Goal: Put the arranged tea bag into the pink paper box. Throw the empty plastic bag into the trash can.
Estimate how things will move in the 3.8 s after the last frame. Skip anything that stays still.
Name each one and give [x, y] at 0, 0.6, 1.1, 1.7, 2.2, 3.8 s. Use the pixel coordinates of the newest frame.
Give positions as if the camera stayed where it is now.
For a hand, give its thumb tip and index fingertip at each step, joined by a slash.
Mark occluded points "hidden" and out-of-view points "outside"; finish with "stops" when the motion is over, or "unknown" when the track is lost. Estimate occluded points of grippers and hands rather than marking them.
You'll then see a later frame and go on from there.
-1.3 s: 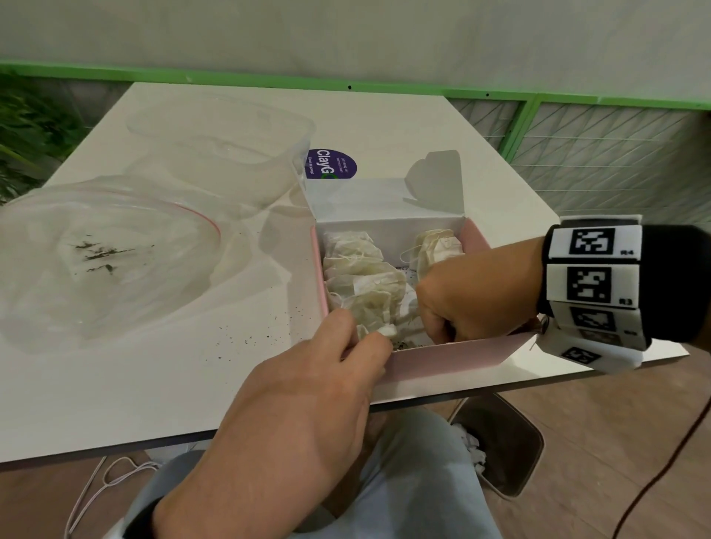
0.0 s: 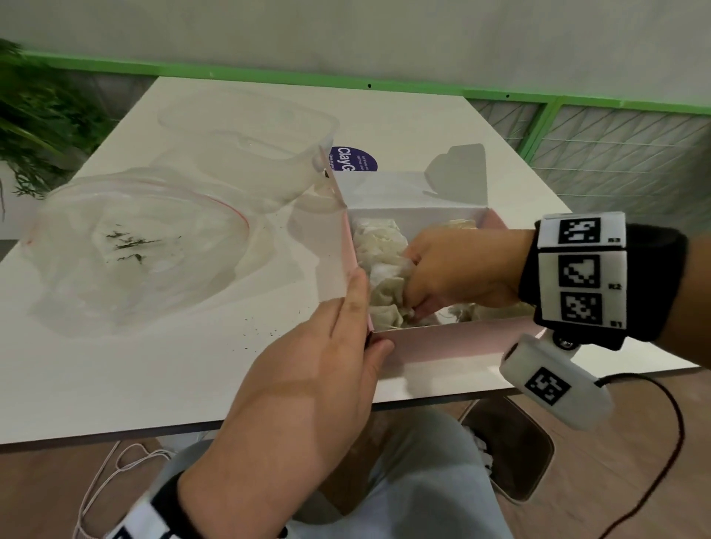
clear plastic zip bag with red seal: [139, 250] [139, 250] [139, 250] [139, 250] [85, 309] outside
white tea bag: [393, 291] [390, 278] [382, 278] hidden hidden hidden
left hand: [392, 329]/[366, 244] [368, 320]/[347, 233] [237, 326]/[238, 302] [69, 257]/outside outside outside
right hand: [405, 302]/[405, 299] [418, 259]/[424, 273] [434, 306]/[419, 306] [430, 265]/[429, 252] [157, 319]/[236, 238] outside

